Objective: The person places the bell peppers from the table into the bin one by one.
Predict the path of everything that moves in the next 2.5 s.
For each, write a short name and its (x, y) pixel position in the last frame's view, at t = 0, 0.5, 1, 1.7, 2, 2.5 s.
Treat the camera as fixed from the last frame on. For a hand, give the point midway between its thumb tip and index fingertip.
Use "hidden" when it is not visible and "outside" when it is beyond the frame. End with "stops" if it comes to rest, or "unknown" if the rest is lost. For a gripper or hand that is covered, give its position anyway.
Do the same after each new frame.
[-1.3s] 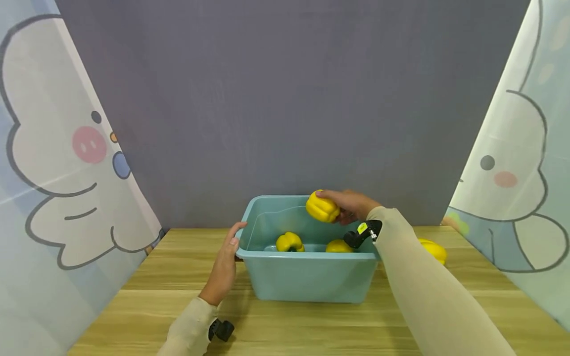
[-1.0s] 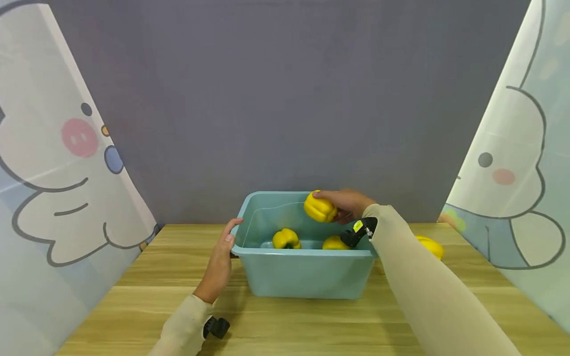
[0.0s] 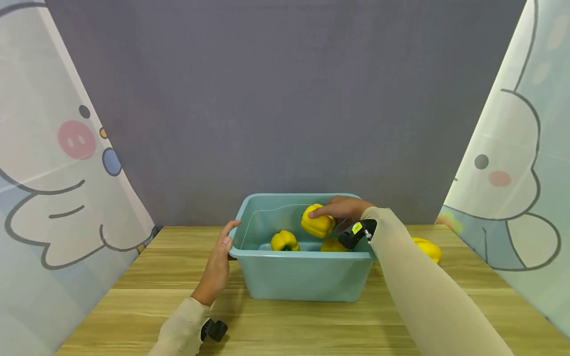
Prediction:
right hand: (316, 220) (321, 201) (335, 177) (378, 183) (393, 197) unknown

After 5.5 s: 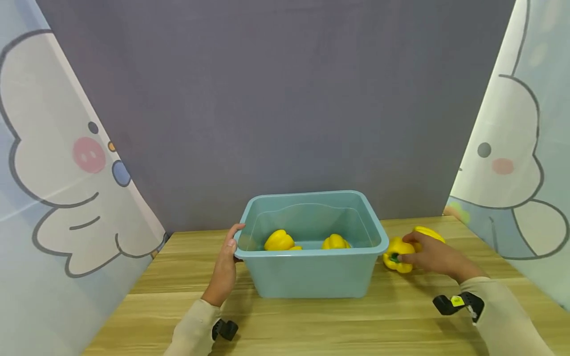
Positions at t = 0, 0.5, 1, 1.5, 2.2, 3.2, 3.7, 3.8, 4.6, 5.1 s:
yellow bell pepper: (398, 255) (397, 257) (397, 258) (396, 258) (394, 257) (393, 258) (393, 257) (394, 257) (394, 256) (398, 241)
right hand: (406, 256) (406, 259) (405, 256) (405, 257) (401, 258) (399, 258) (400, 257) (401, 257) (401, 254) (405, 241)

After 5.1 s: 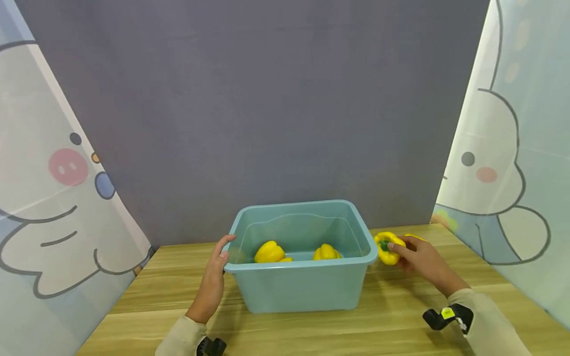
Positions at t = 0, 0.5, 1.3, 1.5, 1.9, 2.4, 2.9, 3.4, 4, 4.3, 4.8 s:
yellow bell pepper: (388, 248) (394, 236) (388, 233) (387, 231) (388, 227) (387, 221) (384, 221) (377, 221) (376, 222) (374, 222) (370, 225)
right hand: (396, 249) (404, 236) (399, 232) (398, 230) (400, 224) (400, 218) (394, 219) (388, 219) (387, 219) (386, 219) (383, 221)

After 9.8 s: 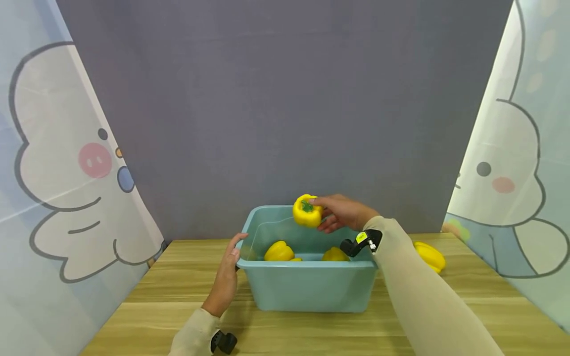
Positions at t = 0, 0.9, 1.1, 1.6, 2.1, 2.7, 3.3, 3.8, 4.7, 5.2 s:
yellow bell pepper: (308, 211) (312, 214) (312, 214) (311, 215) (310, 218) (312, 221) (313, 223) (313, 223) (311, 235) (310, 252)
right hand: (310, 209) (315, 212) (315, 212) (315, 212) (314, 215) (315, 218) (316, 219) (316, 219) (318, 216) (319, 212)

